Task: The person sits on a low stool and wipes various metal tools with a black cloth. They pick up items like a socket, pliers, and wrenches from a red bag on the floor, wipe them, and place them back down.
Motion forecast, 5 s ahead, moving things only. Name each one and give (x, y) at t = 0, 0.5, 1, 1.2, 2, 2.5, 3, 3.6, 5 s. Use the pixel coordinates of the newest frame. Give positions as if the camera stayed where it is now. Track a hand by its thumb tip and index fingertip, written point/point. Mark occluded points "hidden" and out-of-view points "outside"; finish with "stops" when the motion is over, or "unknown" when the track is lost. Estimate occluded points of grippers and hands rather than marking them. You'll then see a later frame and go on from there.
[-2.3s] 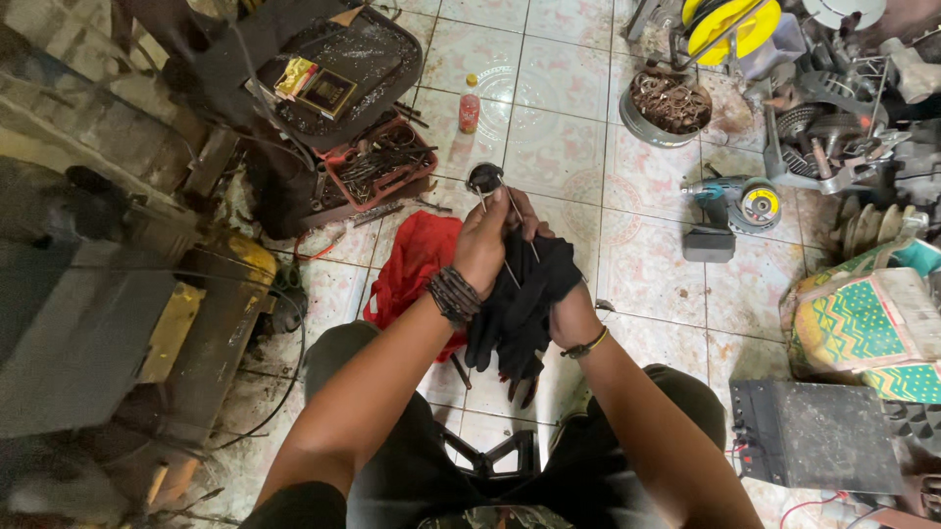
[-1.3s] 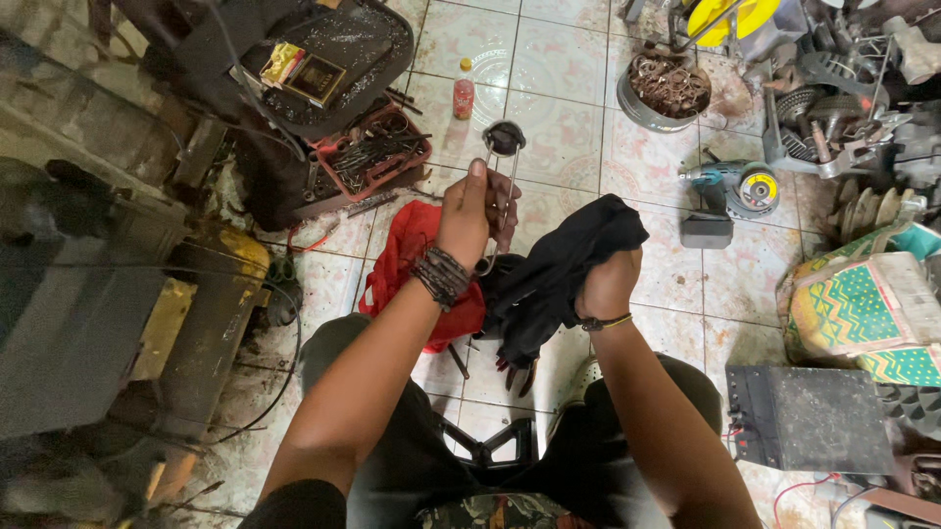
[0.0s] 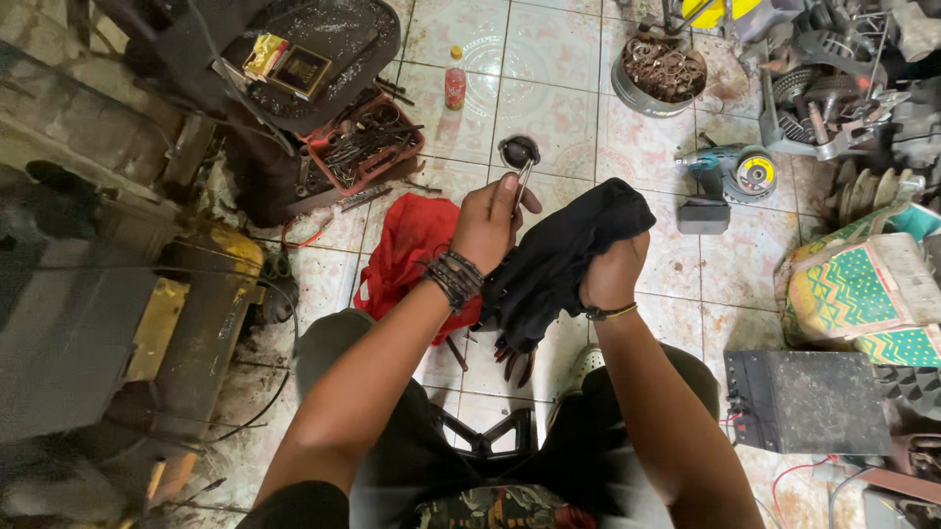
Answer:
black cloth: (566, 257) (568, 254) (566, 253) (567, 253) (572, 250) (572, 249) (557, 250) (679, 241) (715, 273)
wire-handled metal tool with round head: (518, 188) (526, 196) (516, 185) (521, 191) (522, 209) (510, 191) (542, 248) (519, 219) (536, 338)
left hand: (509, 185)/(536, 213) (512, 189)/(536, 218) (511, 184)/(527, 228) (512, 189)/(531, 230) (515, 201)/(543, 199) (505, 188)/(519, 230) (543, 230)/(544, 269) (516, 215)/(520, 236) (539, 359)/(531, 337)
right hand: (600, 229)/(587, 213) (597, 225)/(583, 209) (594, 224)/(577, 210) (593, 224)/(575, 210) (590, 221)/(570, 209) (589, 221)/(569, 211) (580, 215)/(559, 206) (771, 236)/(732, 200) (810, 290)/(795, 255)

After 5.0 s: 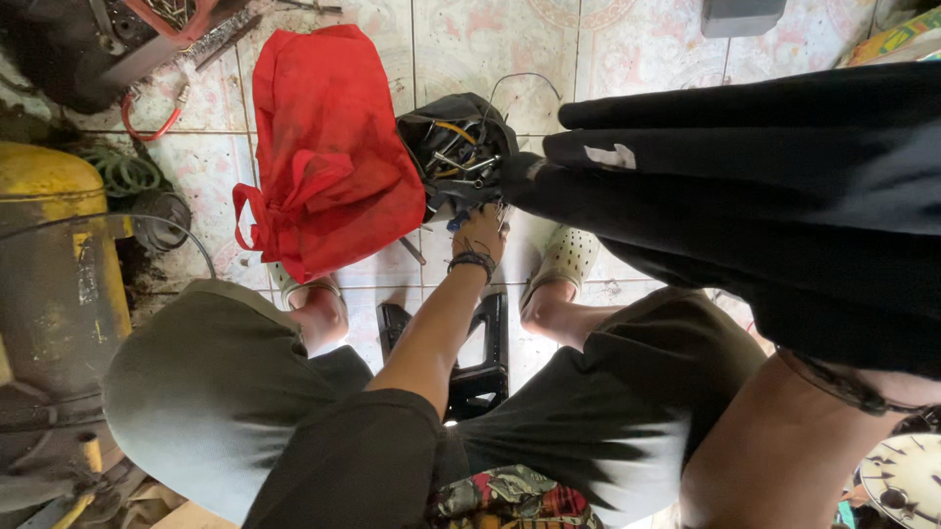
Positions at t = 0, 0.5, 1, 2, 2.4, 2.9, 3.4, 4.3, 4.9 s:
black cloth: (765, 184) (773, 194) (756, 177) (676, 185) (532, 236) (466, 260) (483, 228) (451, 242) (467, 233)
yellow-handled circlip pliers: (453, 140) (453, 140) (447, 146) (447, 78) (535, 135) (390, 211) (302, 259) (403, 170) (353, 219)
left hand: (506, 244)/(495, 219) (461, 146)/(465, 140) (439, 156)/(427, 143) (415, 131)/(424, 126) (467, 206)/(477, 192) (401, 159)/(437, 204) (286, 140)/(368, 166) (403, 159)/(439, 196) (372, 121)/(427, 156)
right hand: outside/(921, 151) (847, 200)/(875, 174) (935, 299)/outside (835, 118)/(774, 111) (662, 111)/(628, 121) (520, 166)/(532, 182) (524, 172)/(531, 190) (498, 164)/(488, 123) (508, 178)/(503, 163)

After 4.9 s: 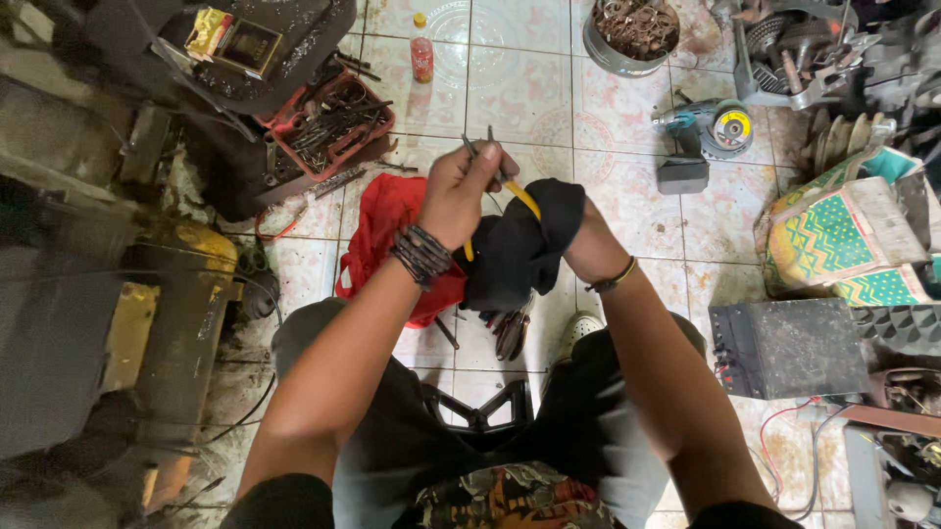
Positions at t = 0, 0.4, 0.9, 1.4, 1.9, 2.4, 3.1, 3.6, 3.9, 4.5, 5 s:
black cloth: (522, 247) (516, 251) (518, 239) (525, 231) (514, 264) (522, 231) (514, 276) (549, 232) (536, 230) (546, 231) (551, 223)
yellow-handled circlip pliers: (488, 184) (475, 178) (449, 159) (524, 165) (481, 146) (516, 164) (497, 141) (510, 165) (528, 189) (513, 206) (545, 183)
left hand: (495, 154)/(514, 177) (471, 137)/(506, 146) (416, 124)/(444, 139) (517, 173)/(521, 190) (464, 140)/(481, 160) (514, 177)/(511, 176) (481, 147)/(496, 145) (501, 172)/(504, 173) (531, 204)/(525, 213) (537, 229)/(525, 219) (516, 194)/(507, 194)
right hand: (548, 209)/(544, 206) (535, 209)/(538, 216) (527, 216)/(523, 210) (535, 205)/(528, 200) (545, 204)/(536, 197) (536, 203)/(518, 183) (561, 220)/(548, 208) (566, 190)/(555, 185) (543, 187)/(532, 186) (547, 188)/(544, 192) (558, 173)/(554, 174)

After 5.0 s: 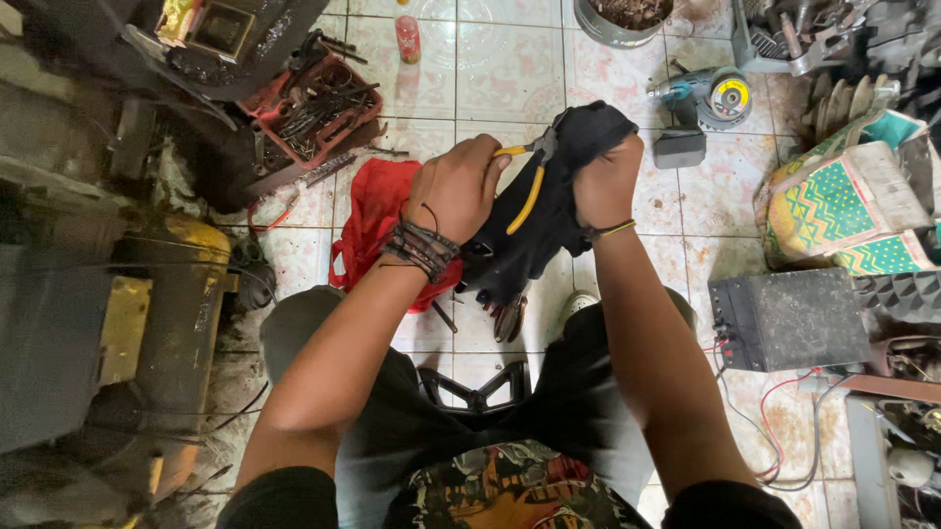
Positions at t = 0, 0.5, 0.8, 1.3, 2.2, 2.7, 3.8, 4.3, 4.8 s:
black cloth: (544, 198) (512, 214) (519, 225) (524, 209) (671, 265) (718, 251) (695, 233) (700, 213) (726, 189)
yellow-handled circlip pliers: (535, 157) (515, 122) (465, 91) (576, 128) (513, 261) (517, 299) (506, 312) stops
left hand: (505, 169)/(497, 170) (488, 154)/(489, 163) (441, 131)/(455, 147) (508, 184)/(477, 202) (519, 255)/(517, 255) (522, 307)/(521, 303) (490, 260)/(490, 267) (483, 268)/(478, 264) (486, 256)/(483, 265)
right hand: (548, 147)/(545, 148) (507, 161)/(505, 157) (506, 163)/(502, 157) (506, 166)/(502, 158) (816, 254)/(783, 216) (844, 272)/(806, 209) (818, 226)/(780, 180) (844, 270)/(801, 184) (789, 181)/(735, 153)

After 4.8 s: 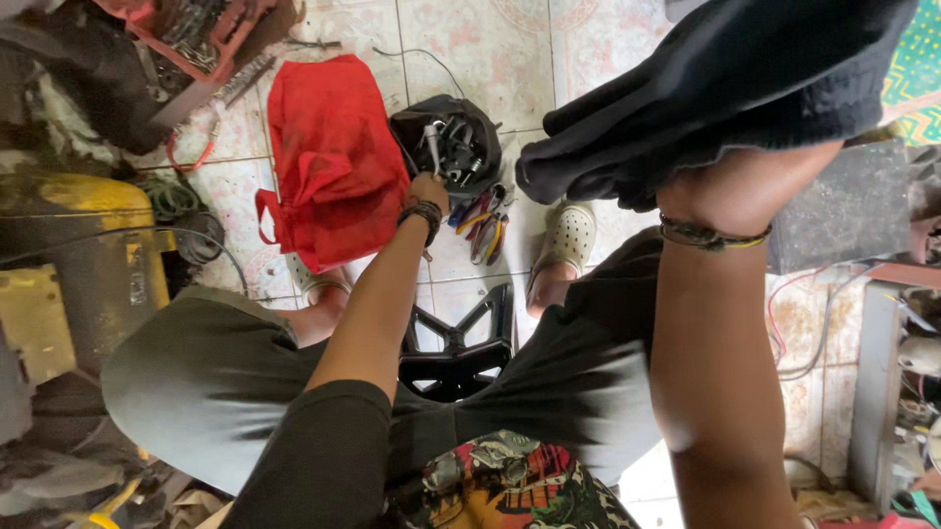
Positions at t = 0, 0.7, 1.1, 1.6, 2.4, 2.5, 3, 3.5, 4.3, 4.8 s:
black cloth: (728, 103) (537, 127) (439, 170) (437, 184) (470, 172) (474, 173) (428, 182) (451, 165) (454, 152) (483, 139)
Y-shaped metal socket wrench: (435, 159) (413, 77) (413, 72) (398, 80) (279, 54) (309, 76) (398, 116) (432, 130) (405, 134) (330, 90)
left hand: (444, 177)/(443, 188) (423, 71)/(422, 117) (390, 95)/(414, 142) (378, 96)/(395, 135) (278, 67)/(311, 111) (300, 88)/(327, 130) (394, 132)/(389, 155) (416, 144)/(403, 164) (396, 155)/(379, 165) (329, 119)/(327, 133)
right hand: (835, 86)/(749, 37) (535, 79)/(557, 23) (426, 87)/(396, 69) (432, 112)/(391, 86) (500, 54)/(470, 37) (481, 72)/(461, 56) (430, 97)/(401, 79) (478, 47)/(451, 31) (473, 64)/(446, 57) (488, 70)/(487, 40)

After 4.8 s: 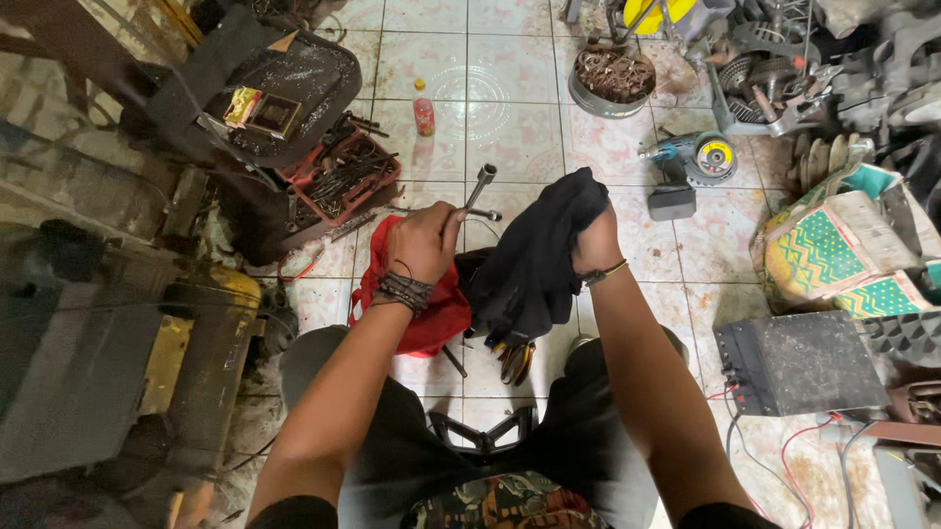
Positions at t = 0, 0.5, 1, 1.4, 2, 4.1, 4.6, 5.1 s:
black cloth: (540, 257) (508, 263) (505, 274) (501, 272) (526, 265) (654, 232) (665, 267) (642, 235)
Y-shaped metal socket wrench: (466, 210) (476, 198) (508, 209) (503, 206) (434, 179) (518, 340) stops
small metal wrench: hidden hidden hidden hidden hidden hidden (497, 294) (489, 237)
left hand: (463, 224)/(456, 233) (463, 212)/(471, 229) (498, 233)/(490, 250) (482, 220)/(476, 214) (432, 196)/(445, 202) (512, 333)/(515, 333) (509, 315)/(512, 316) (489, 233)/(484, 235)
right hand: (548, 217)/(547, 202) (532, 204)/(530, 204) (502, 219)/(500, 211) (499, 225)/(497, 237) (530, 222)/(525, 209) (696, 220)/(661, 239) (767, 268)/(741, 236) (688, 200)/(664, 195)

